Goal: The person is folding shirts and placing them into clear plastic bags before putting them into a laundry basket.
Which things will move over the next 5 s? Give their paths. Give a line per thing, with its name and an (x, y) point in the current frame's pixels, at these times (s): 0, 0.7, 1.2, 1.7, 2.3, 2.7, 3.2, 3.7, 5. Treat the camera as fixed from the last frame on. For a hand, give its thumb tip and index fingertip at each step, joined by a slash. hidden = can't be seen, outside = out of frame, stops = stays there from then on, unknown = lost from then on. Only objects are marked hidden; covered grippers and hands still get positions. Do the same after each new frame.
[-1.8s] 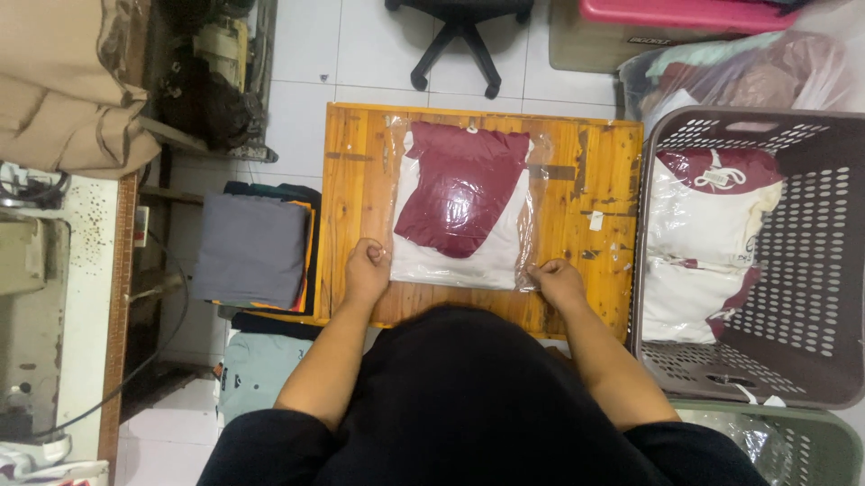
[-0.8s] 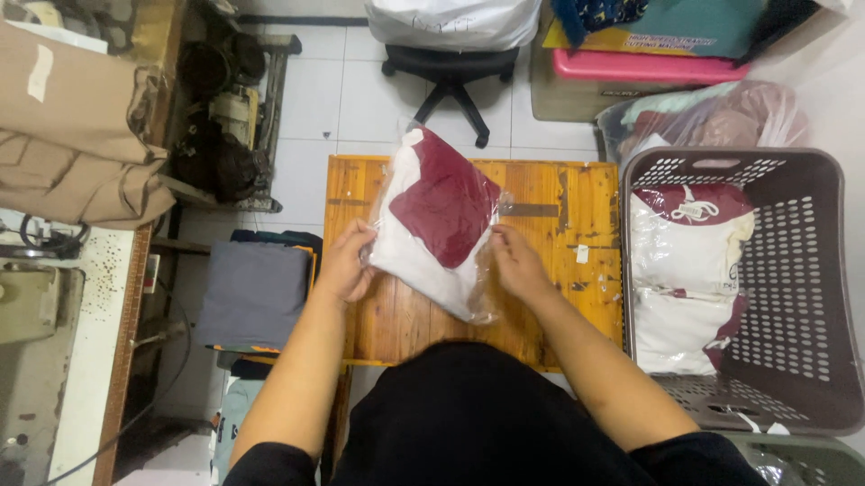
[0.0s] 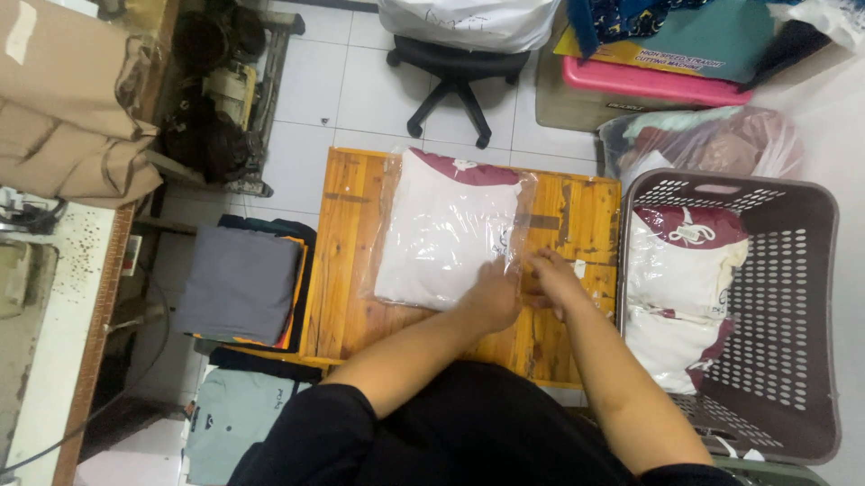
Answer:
bagged maroon and white shirt: (450, 229) (450, 237) (451, 232) (450, 234) (438, 232) (456, 249) (576, 277) (728, 265) (753, 251)
left hand: (528, 300)/(523, 280) (454, 242)/(445, 210) (453, 241)/(445, 209) (403, 286)/(407, 311) (388, 279)/(380, 283) (423, 271)/(416, 252) (530, 288)/(538, 255) (678, 242)/(682, 231) (718, 300)/(677, 287)
right hand: (525, 253)/(538, 253) (445, 262)/(462, 229) (444, 262)/(461, 228) (489, 241)/(529, 234) (468, 245)/(481, 243) (487, 267)/(504, 258) (630, 314)/(636, 301) (778, 326)/(773, 317) (820, 239)/(823, 218)

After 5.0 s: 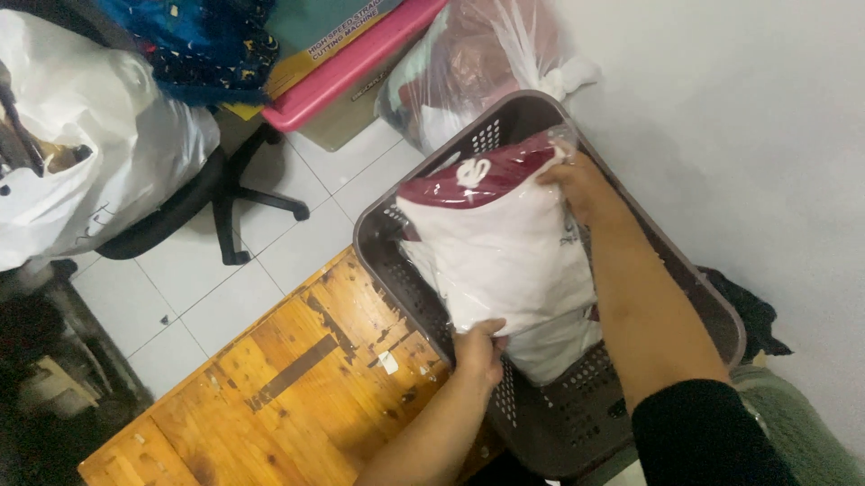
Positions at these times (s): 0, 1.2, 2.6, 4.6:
bagged maroon and white shirt: (497, 236) (473, 237) (476, 244) (477, 251)
left hand: (507, 315)/(474, 316) (498, 314)/(483, 322) (449, 283)/(449, 243) outside
right hand: (536, 183)/(529, 147) (464, 247)/(499, 203) (477, 303)/(532, 249) (623, 480)/(615, 471)

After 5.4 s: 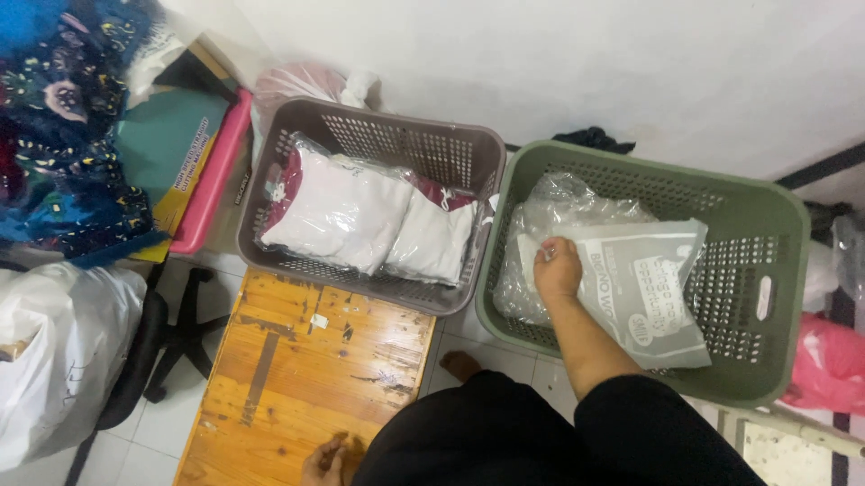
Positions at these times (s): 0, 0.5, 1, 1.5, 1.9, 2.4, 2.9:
clear plastic bag: (547, 236) (427, 239) (361, 349) (395, 331) (381, 335) (338, 338) (274, 421)
frosted plastic bag with printed label: (645, 294) (595, 257) (591, 264) (621, 272) (620, 274) (636, 244) hidden
left hand: (342, 450)/(340, 443) (314, 347)/(313, 325) (262, 368)/(258, 353) (369, 374)/(349, 341) (358, 388)/(330, 363) (324, 401)/(292, 394) outside
right hand: (543, 253)/(544, 247) (381, 298)/(361, 288) (465, 309)/(466, 276) (491, 302)/(507, 277) (512, 311)/(513, 312) (603, 273)/(602, 273) (508, 226)/(504, 200)

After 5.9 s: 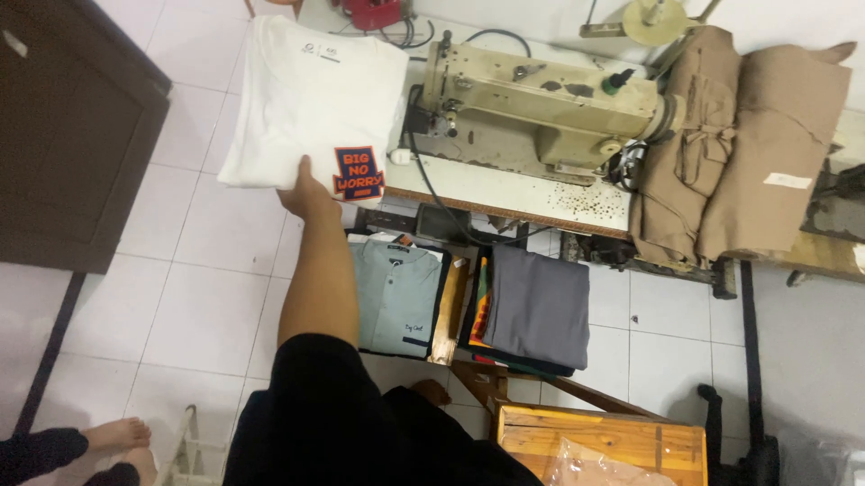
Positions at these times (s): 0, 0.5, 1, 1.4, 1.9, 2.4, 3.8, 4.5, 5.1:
white shirt with orange and navy print: (318, 111) (321, 102) (482, 184) outside outside outside outside outside outside
left hand: (312, 147)/(290, 164) (321, 127)/(300, 129) (494, 190)/(476, 148) (692, 485)/(718, 449) outside outside outside outside outside

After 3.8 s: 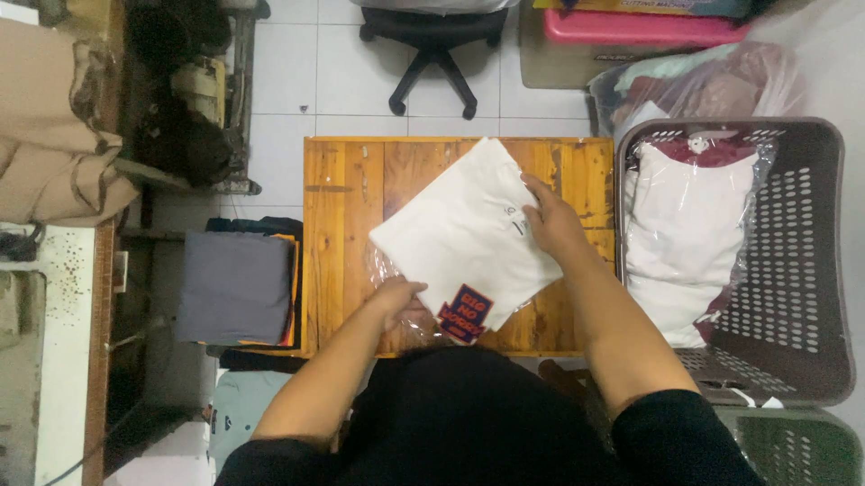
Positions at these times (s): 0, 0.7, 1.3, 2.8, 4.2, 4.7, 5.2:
clear plastic bag: (399, 290) (399, 290) (399, 290) (399, 290) (454, 256) (443, 241) (472, 189)
white shirt with orange and navy print: (466, 240) (482, 240) (485, 241) (487, 255) (604, 276) (632, 305) (630, 300)
left hand: (428, 284)/(419, 281) (402, 251)/(382, 240) (418, 266)/(404, 254) (440, 280)/(441, 250) (421, 235)/(428, 226) (520, 255)/(525, 230) (497, 266)/(497, 255)
right hand: (528, 209)/(525, 179) (497, 308)/(505, 321) (489, 312)/(501, 326) (518, 265)/(532, 263) (615, 265)/(628, 257) (641, 297)/(649, 284) (636, 298)/(642, 284)

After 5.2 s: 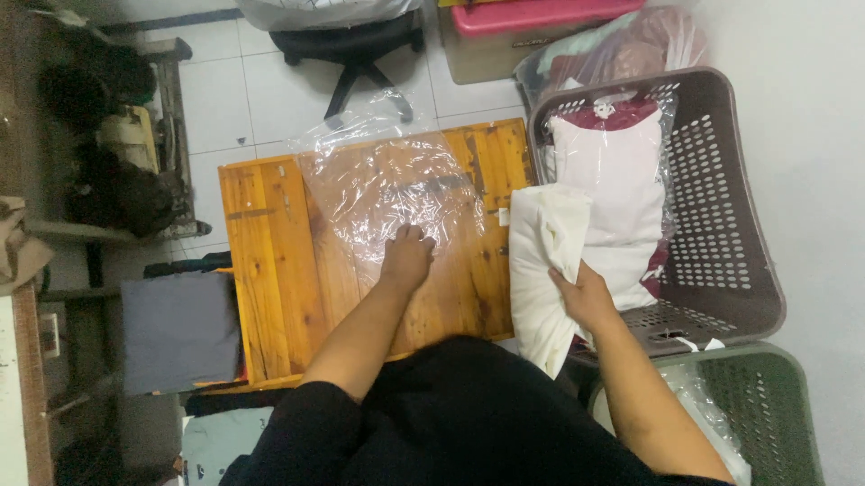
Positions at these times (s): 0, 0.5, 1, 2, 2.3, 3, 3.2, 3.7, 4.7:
clear plastic bag: (392, 189) (379, 194) (373, 192) (382, 185) (359, 188) (341, 245) (319, 227) (325, 231) (290, 250)
white shirt with orange and navy print: (547, 270) (490, 278) (459, 263) (431, 237) (426, 233) (410, 229) (404, 225) (406, 228) (380, 236)
left hand: (430, 260)/(429, 249) (424, 225)/(426, 224) (431, 225)/(434, 224) (355, 211)/(354, 199) (387, 224)/(390, 209) (380, 269)/(411, 260) (375, 266)/(391, 247) (396, 273)/(377, 255) (362, 265)/(359, 259)
right hand: (550, 267)/(558, 253) (516, 296)/(503, 271) (475, 270)/(458, 247) (433, 227)/(449, 215) (421, 217)/(444, 202) (413, 199)/(429, 181) (402, 217)/(410, 190) (414, 219)/(420, 192) (422, 246)/(419, 226)

